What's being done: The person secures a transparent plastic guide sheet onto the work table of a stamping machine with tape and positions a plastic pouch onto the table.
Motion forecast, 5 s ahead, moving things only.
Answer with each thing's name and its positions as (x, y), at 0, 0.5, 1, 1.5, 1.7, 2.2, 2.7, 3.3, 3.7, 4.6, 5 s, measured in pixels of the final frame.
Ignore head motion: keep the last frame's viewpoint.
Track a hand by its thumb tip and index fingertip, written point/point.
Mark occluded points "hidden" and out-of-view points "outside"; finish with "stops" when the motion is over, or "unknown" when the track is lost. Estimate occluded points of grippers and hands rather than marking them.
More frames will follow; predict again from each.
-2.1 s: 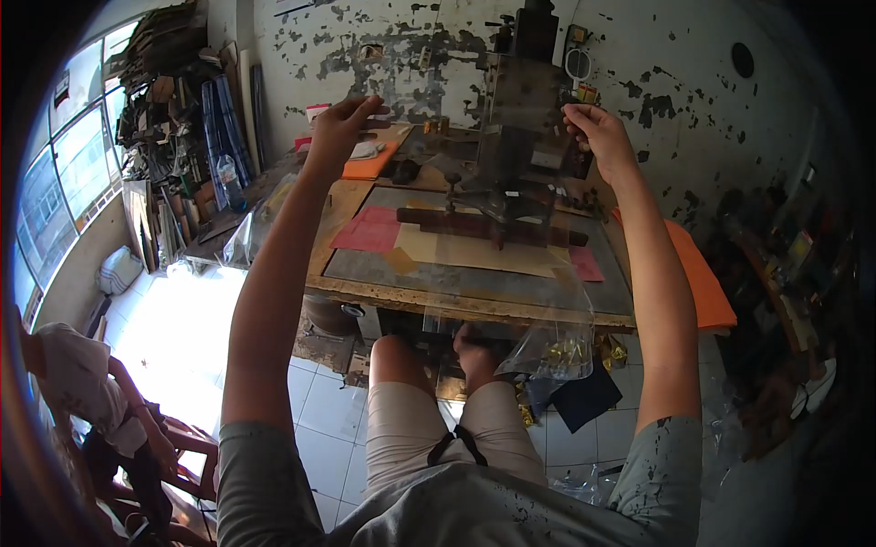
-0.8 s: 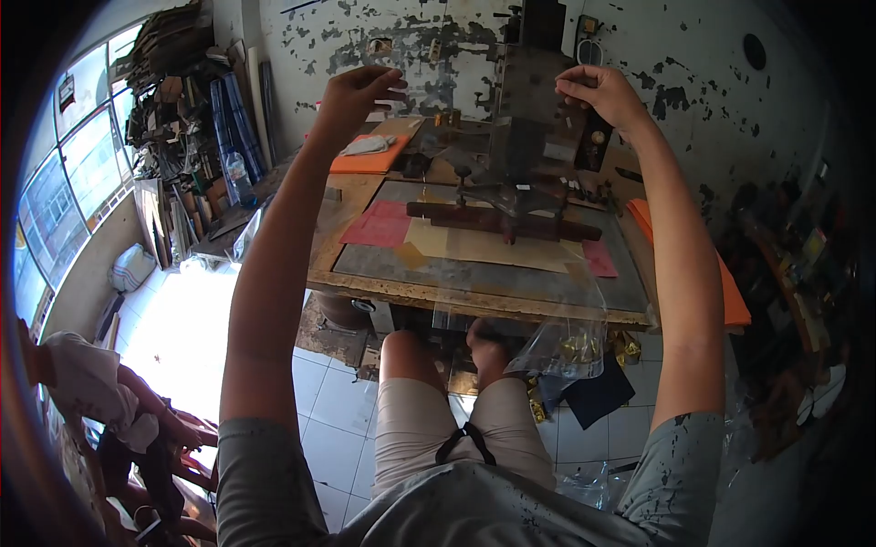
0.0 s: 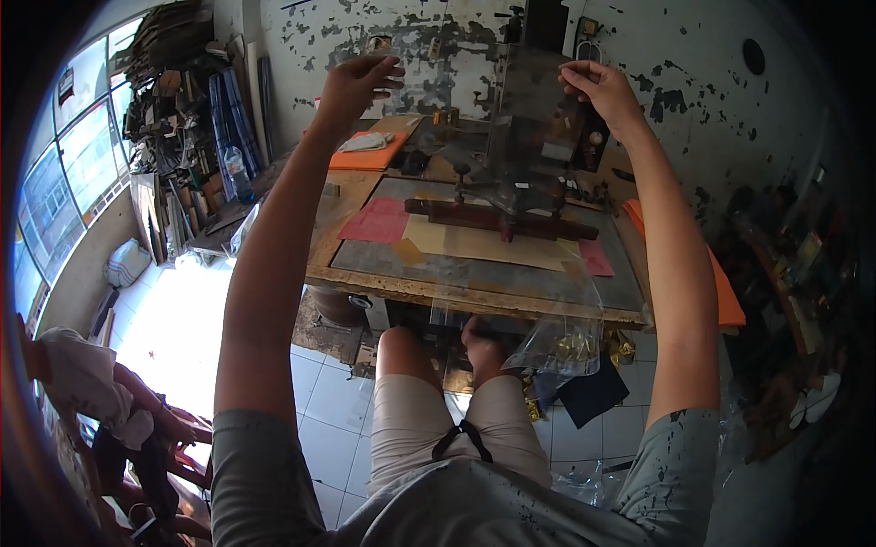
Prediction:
transparent plastic pouch: (476, 150) (477, 155) (477, 158) (459, 165) (467, 166) (461, 173) (493, 167) (480, 180) (468, 193) (441, 203) (403, 206)
left hand: (391, 62)/(394, 64) (389, 72)/(389, 63) (387, 72)/(392, 72) (437, 85)/(429, 60) (443, 99)/(442, 52) (453, 113)/(452, 71) (401, 191)/(402, 161) (438, 164)/(429, 121) (445, 144)/(438, 105) (438, 112)/(436, 100) (322, 107)/(317, 98)
right hand: (566, 71)/(561, 70) (571, 80)/(574, 69) (567, 83)/(566, 77) (451, 77)/(452, 77) (456, 78)/(457, 79) (469, 74)/(469, 76) (515, 53)/(514, 55) (505, 61)/(505, 64) (489, 62)/(489, 64) (452, 119)/(450, 115) (498, 142)/(496, 134)

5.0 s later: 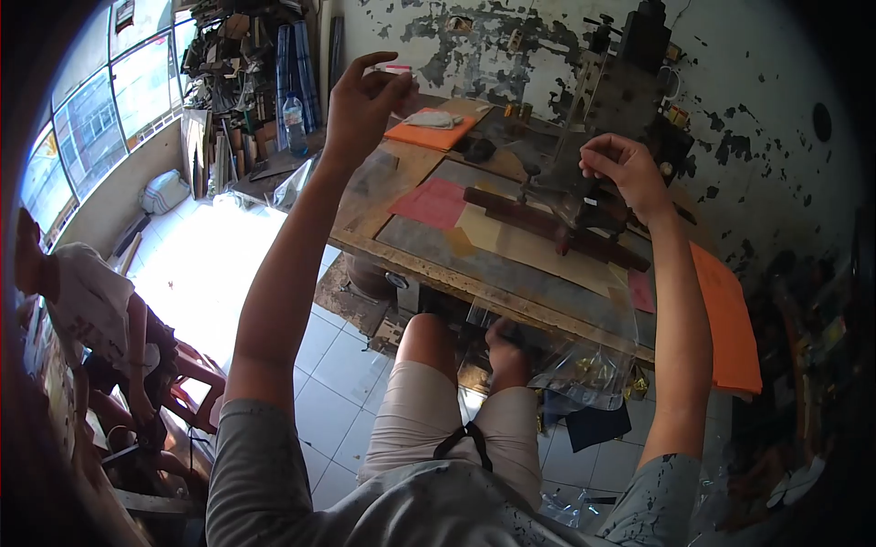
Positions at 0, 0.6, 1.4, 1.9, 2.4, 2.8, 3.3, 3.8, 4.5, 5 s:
transparent plastic pouch: (472, 198) (488, 190) (475, 193) (477, 195) (485, 193) (486, 193) (483, 192) (483, 193) (485, 204) (483, 200)
left hand: (405, 74)/(400, 64) (409, 98)/(412, 82) (393, 103)/(400, 89) (397, 84)/(399, 89) (410, 93)/(410, 87) (411, 88)/(415, 93) (406, 88)/(406, 92) (408, 91)/(412, 94) (430, 132)/(427, 128) (417, 118)/(416, 124)
right hand: (584, 155)/(582, 146) (604, 129)/(602, 112) (590, 136)/(586, 126) (591, 129)/(583, 129) (599, 129)/(593, 124) (600, 127)/(596, 127) (598, 128)/(592, 137) (599, 124)/(592, 128) (595, 116)/(587, 123) (589, 119)/(584, 120)

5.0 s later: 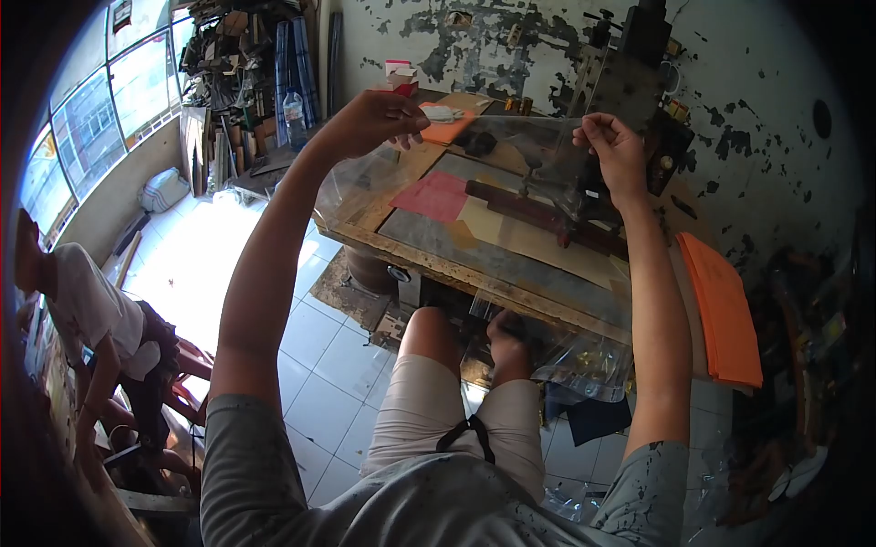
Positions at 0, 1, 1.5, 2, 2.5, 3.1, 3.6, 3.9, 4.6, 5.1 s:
transparent plastic pouch: (486, 198) (422, 164) (431, 153) (451, 168) (452, 164) (450, 161) (455, 164) (460, 164) (454, 162) (462, 161)
left hand: (424, 121)/(422, 126) (356, 85)/(358, 77) (353, 74)/(337, 52) (369, 70)/(350, 47) (375, 67)/(350, 50) (373, 77)/(374, 69) (379, 66)/(375, 66) (381, 74)/(376, 72) (400, 77)/(356, 27) (436, 93)/(434, 63)
right hand: (586, 121)/(581, 122) (512, 91)/(510, 90) (526, 74)/(529, 51) (550, 87)/(550, 66) (556, 87)/(559, 66) (564, 90)/(561, 88) (571, 87)/(566, 94) (566, 88)/(562, 92) (539, 96)/(544, 78) (471, 59)/(476, 58)

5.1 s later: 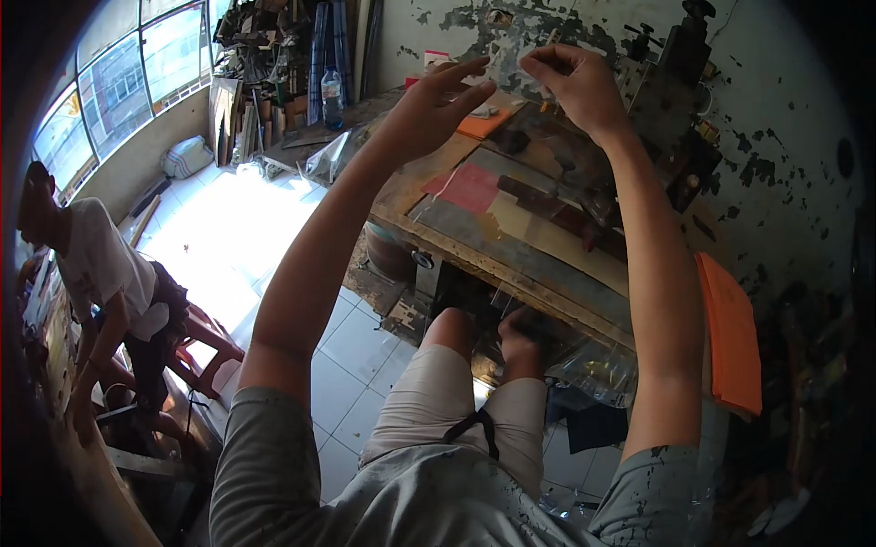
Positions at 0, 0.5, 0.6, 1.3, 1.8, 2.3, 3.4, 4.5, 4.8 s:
transparent plastic pouch: (504, 157) (534, 151) (537, 151) (554, 156) (540, 158) (483, 162) (497, 167) stops
left hand: (489, 92)/(487, 63) (396, 149)/(428, 167) (394, 147)/(427, 166) (427, 159)/(440, 148) (531, 71)/(523, 4) (415, 43)/(419, 32) (415, 74)/(417, 58) (426, 71)/(421, 63) (423, 71)/(417, 61)
right hand: (523, 64)/(526, 64) (573, 40)/(574, 42) (578, 39)/(579, 41) (582, 43)/(581, 48) (544, 69)/(544, 68) (598, 129)/(597, 125) (613, 118)/(610, 107) (607, 112)/(603, 110) (604, 111)/(600, 107)

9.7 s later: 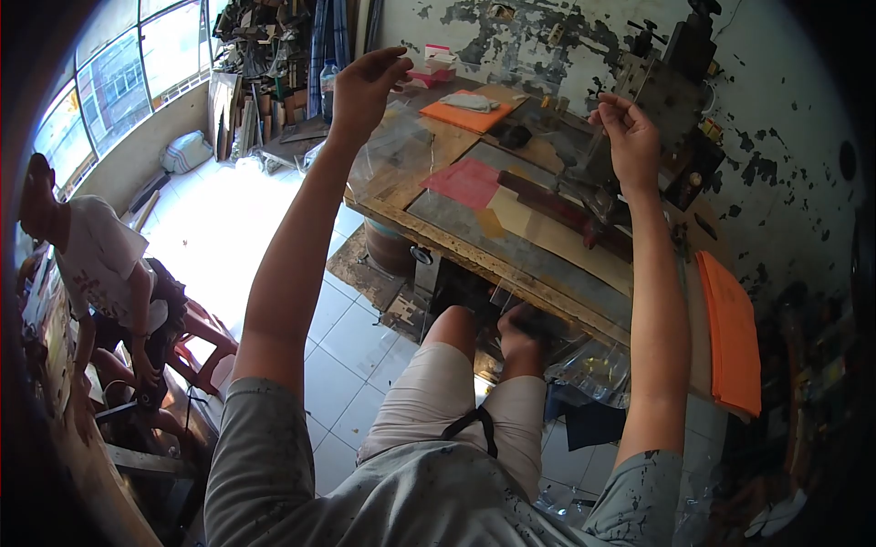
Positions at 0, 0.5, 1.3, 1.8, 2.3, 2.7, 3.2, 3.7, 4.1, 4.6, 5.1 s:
transparent plastic pouch: (487, 164) (488, 165) (487, 170) (473, 170) (407, 171) (395, 171) (335, 186) (241, 224) (135, 276) (94, 299) hidden
right hand: (603, 104)/(599, 97) (604, 106)/(600, 99) (602, 110)/(597, 105) (595, 109)/(590, 103) (524, 118)/(520, 121) (505, 109)/(501, 105) (426, 100)/(426, 93) (304, 150)/(308, 137) (386, 374)/(383, 365) (547, 395)/(548, 388) (653, 423)/(642, 405)

